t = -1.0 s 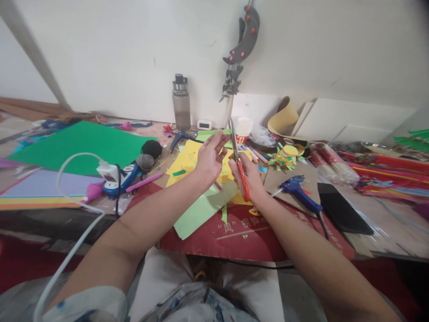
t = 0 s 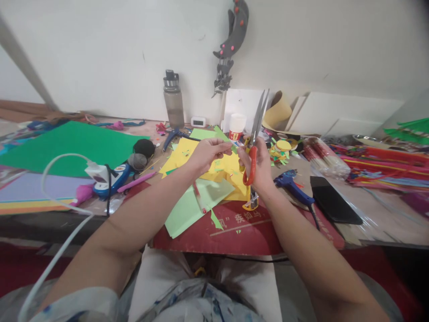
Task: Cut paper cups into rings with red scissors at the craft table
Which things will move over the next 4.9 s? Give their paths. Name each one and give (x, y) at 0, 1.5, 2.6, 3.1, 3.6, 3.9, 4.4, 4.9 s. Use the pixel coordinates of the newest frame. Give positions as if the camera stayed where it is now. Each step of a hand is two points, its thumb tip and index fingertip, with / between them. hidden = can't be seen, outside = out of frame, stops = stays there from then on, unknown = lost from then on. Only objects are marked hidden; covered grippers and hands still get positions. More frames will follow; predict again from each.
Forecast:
red-handled scissors: (253, 146) (236, 158) (234, 160) stops
small green paper strip: (234, 146) (205, 122) (208, 125) (208, 125) (208, 125) (207, 125) (213, 128) (214, 131)
left hand: (234, 143)/(228, 149) (210, 126)/(206, 130) (214, 128)/(210, 132) (215, 127)/(209, 133) (215, 127)/(209, 133) (215, 127)/(209, 133) (220, 131)/(213, 137) (218, 131)/(214, 136)
right hand: (237, 148)/(244, 139) (225, 158)/(230, 162) (221, 162)/(230, 166) (221, 162)/(233, 168) (220, 163)/(230, 169) stops

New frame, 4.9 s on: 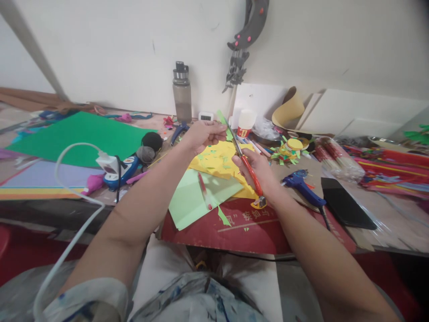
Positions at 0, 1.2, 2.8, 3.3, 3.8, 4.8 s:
red-handled scissors: (242, 157) (243, 155) hidden hidden (245, 153) (265, 143)
small green paper strip: (225, 125) (230, 128) (233, 134) (235, 134) (234, 134) (240, 155)
left hand: (230, 126)/(224, 130) (231, 123)/(227, 129) (235, 131)/(231, 134) (236, 131)/(231, 136) (237, 131)/(231, 137) (239, 153)/(239, 156)

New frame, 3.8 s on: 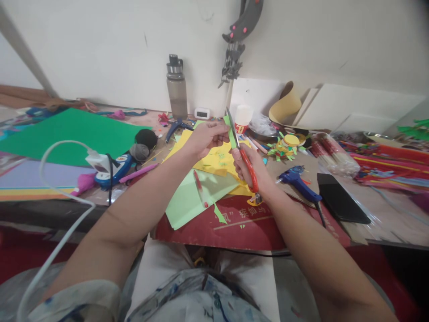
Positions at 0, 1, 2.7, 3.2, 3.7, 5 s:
red-handled scissors: (240, 149) (264, 139) (262, 148) (256, 150) (277, 145) (262, 168)
small green paper strip: (230, 131) (236, 152) hidden hidden hidden hidden
yellow paper sheet with cut-out: (214, 157) (214, 157) (214, 157) (214, 157) (214, 157) (200, 156)
left hand: (232, 127)/(227, 133) (235, 150)/(234, 153) unknown
right hand: (230, 150)/(234, 158) (240, 142)/(249, 133) (246, 140)/(250, 140) (246, 147)/(253, 142) (261, 136)/(264, 133) (218, 170)/(224, 153)

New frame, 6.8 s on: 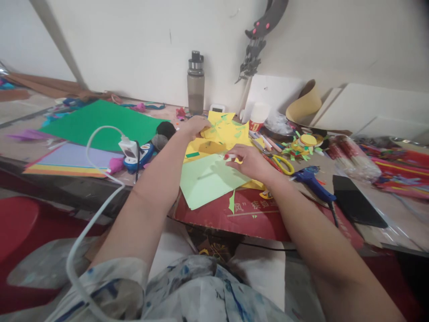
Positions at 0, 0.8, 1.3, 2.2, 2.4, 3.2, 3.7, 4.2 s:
light green paper sheet: (209, 180) (214, 180) (244, 134) (275, 90) (287, 86) (248, 122) (286, 100) (293, 102)
red pen: (229, 157) (211, 154) (262, 109) (303, 100) (317, 100) (280, 131) (304, 126) (330, 120)
yellow paper sheet with cut-out: (224, 131) hidden hidden (229, 124) (225, 123) (218, 125) (251, 105) (261, 99)
large yellow paper sheet: (204, 149) (204, 149) (204, 149) (204, 149) (204, 149) (204, 149) (204, 149) (227, 157)
right hand: (226, 162)/(225, 160) (221, 164)/(212, 151) (259, 128)/(274, 124) (288, 112)/(286, 110) (294, 109)/(295, 106) (261, 132)/(260, 134) (287, 123)/(287, 120) (295, 121)/(294, 117)

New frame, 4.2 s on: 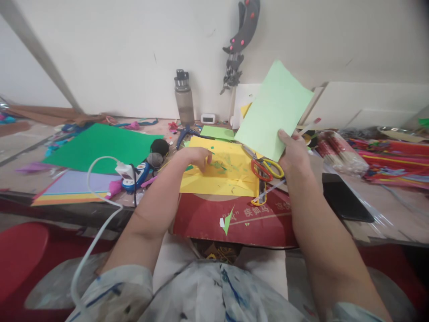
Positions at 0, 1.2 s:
light green paper sheet: (273, 112) (255, 128)
red pen: (309, 127) (292, 128)
left hand: (201, 172)/(208, 165) (219, 151)/(215, 147)
right hand: (277, 130)/(277, 125) (265, 140)/(264, 134)

